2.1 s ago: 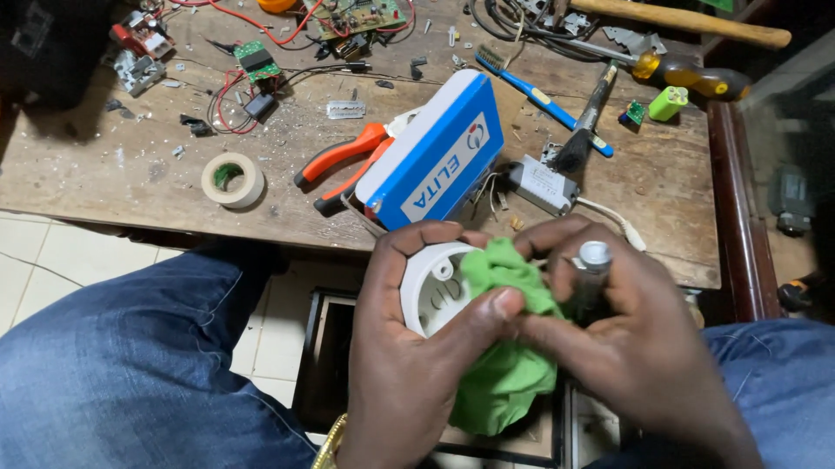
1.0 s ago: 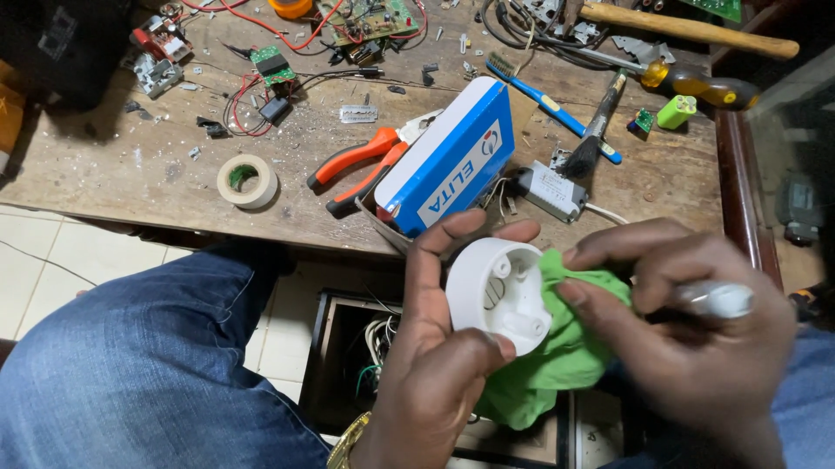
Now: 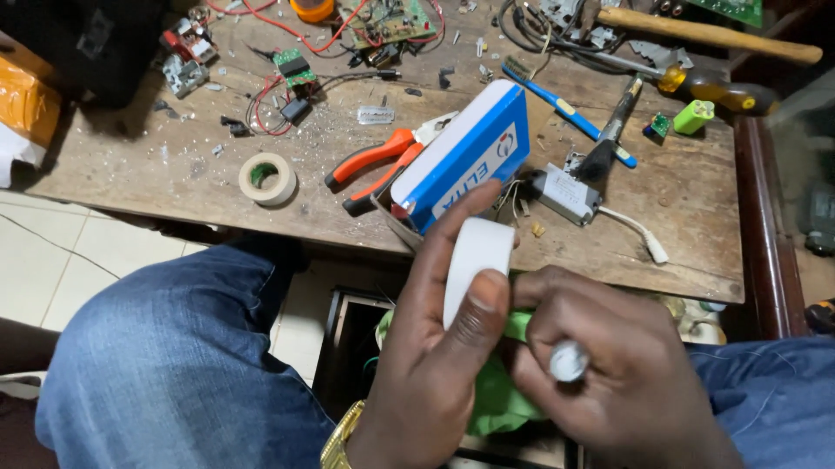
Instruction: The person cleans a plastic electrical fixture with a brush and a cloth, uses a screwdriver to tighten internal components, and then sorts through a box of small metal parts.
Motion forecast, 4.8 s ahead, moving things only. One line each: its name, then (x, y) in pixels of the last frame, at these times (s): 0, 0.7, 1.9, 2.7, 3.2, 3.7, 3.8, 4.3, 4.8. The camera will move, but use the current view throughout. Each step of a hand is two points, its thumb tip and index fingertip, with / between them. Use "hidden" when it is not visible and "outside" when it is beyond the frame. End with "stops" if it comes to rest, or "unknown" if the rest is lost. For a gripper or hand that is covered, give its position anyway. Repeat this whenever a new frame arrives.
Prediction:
round white plastic fixture: (478, 267) (507, 266) (484, 290) (486, 287) (486, 269) (475, 255) (463, 261) (568, 310) (486, 286)
green cloth: (496, 384) (569, 348) (533, 361) (564, 356) (517, 375) (492, 392) (495, 398) (586, 381) (564, 375)
clear tester screwdriver: (566, 361) (815, 357) (641, 374) (782, 338) (645, 439) (614, 402) (652, 405) (788, 421) (746, 302)
left hand: (495, 284)/(496, 190) (435, 232)/(523, 192) (424, 243)/(474, 230) (397, 222)/(497, 213) (428, 246)/(482, 222) (386, 233)/(470, 203) (359, 226)/(455, 190) (548, 318)/(608, 261) (386, 249)/(494, 205)
right hand: (518, 345)/(555, 370) (600, 325)/(689, 367) (534, 302)/(595, 380) (616, 314)/(695, 354) (515, 356)/(585, 413) (495, 346)/(568, 413) (502, 356)/(582, 423) (611, 311)/(656, 405) (604, 308)/(660, 337)

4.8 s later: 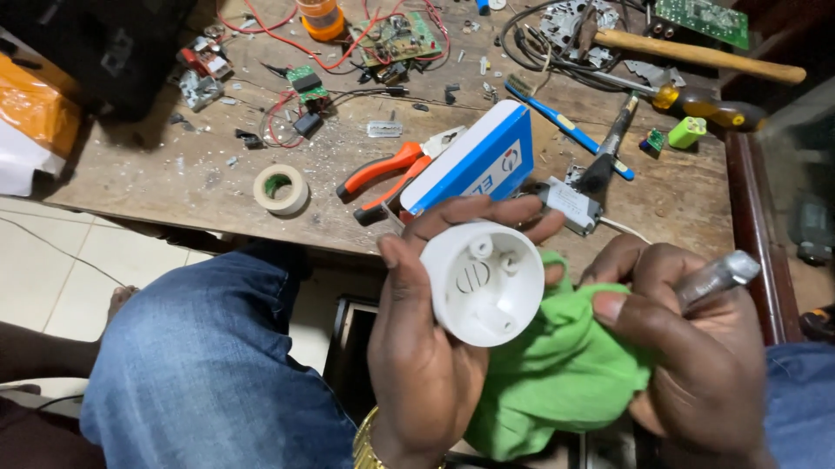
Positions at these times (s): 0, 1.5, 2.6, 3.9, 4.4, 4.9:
round white plastic fixture: (483, 283) (509, 306) (416, 300) (521, 314) (489, 301) (489, 305)
green cloth: (558, 371) (519, 416) (487, 377) (536, 376) (507, 413) (516, 402)
clear tester screwdriver: (711, 281) (680, 217) (654, 223) stops
left hand: (389, 246)/(491, 206) (458, 252)/(543, 249) (322, 234)/(454, 234) (516, 275)/(542, 280) (443, 249)/(509, 252) (425, 233)/(512, 237)
right hand: (596, 306)/(649, 333) (680, 230)/(696, 203) (468, 393)/(433, 343) (557, 274)/(562, 262) (504, 360)/(497, 361) (549, 333)/(539, 332)

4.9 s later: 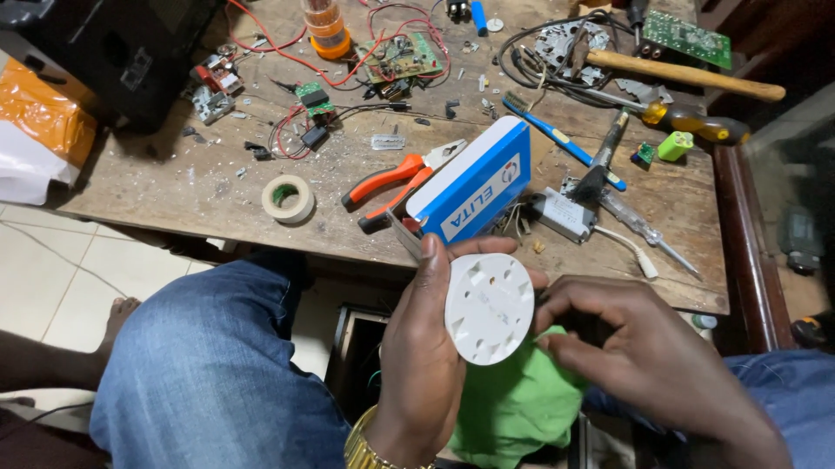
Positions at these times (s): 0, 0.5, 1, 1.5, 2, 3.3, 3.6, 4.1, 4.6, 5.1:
round white plastic fixture: (489, 307) (468, 291) (445, 309) (468, 305) (476, 286) (518, 282) (595, 226) (701, 239) (707, 218) (734, 198)
green cloth: (515, 401) (523, 383) (501, 379) (515, 367) (505, 379) (575, 378) stops
left hand: (428, 240)/(509, 244) (493, 260)/(502, 262) (469, 243)/(491, 251) (484, 268)/(499, 284) (433, 230)/(490, 235) (552, 265)/(517, 232) (586, 213)/(568, 200) (640, 267)/(634, 198) (595, 291)/(611, 276) (582, 293)/(599, 275)
right hand: (546, 335)/(536, 336) (513, 309)/(514, 284) (522, 310)/(520, 303) (509, 315)/(504, 314) (508, 319)/(513, 307) (649, 237)/(653, 238) (688, 233)/(664, 226) (730, 240)/(714, 215) (740, 219)/(732, 216) (766, 207)/(764, 206)

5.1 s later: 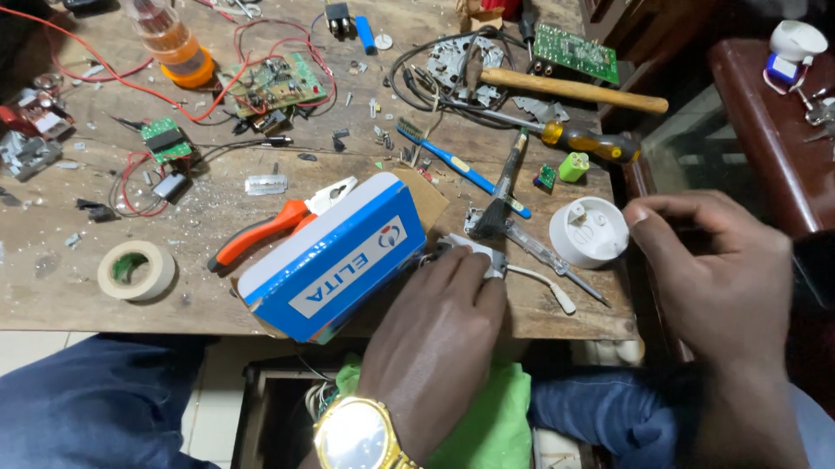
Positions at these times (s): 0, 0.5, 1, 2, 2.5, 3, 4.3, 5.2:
blue ELITA cardboard box: (335, 258) (335, 258) (335, 258) (335, 258) (335, 258) (467, 274) (465, 262) (474, 263)
left hand: (476, 320)/(492, 299) (482, 304)/(486, 269) (477, 292)/(473, 255) (458, 308)/(453, 270) (463, 304)/(459, 262) (470, 276)/(435, 222) (398, 265)/(392, 287) (448, 292)/(444, 256)
right hand: (636, 215)/(634, 214) outside unknown

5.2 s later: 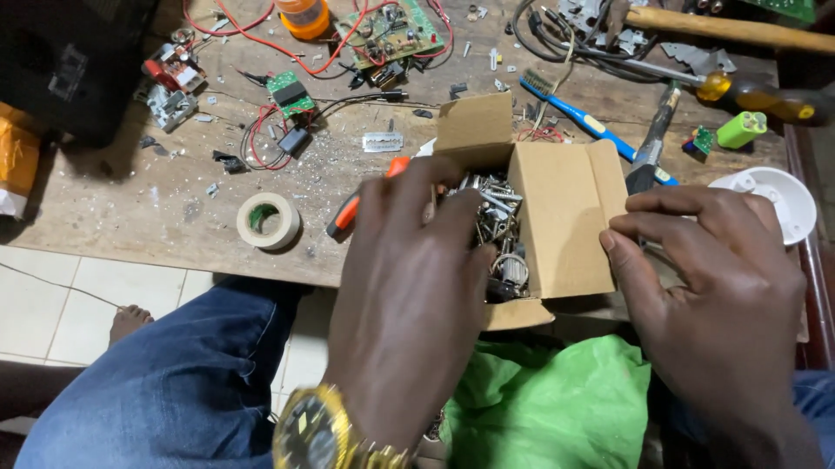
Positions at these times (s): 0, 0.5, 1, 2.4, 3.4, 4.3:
blue ELITA cardboard box: (515, 221) (519, 218) (519, 224) (517, 189) stops
left hand: (483, 250)/(481, 211) (500, 235)/(475, 214) (484, 238)/(477, 179) (474, 259)/(494, 259) (470, 246)/(498, 232) (500, 232)/(508, 195)
right hand: (611, 230)/(621, 222) (608, 232)/(615, 226) (607, 242)/(615, 237) (536, 252)/(529, 233) (517, 253)/(512, 230) (522, 267)/(530, 206)

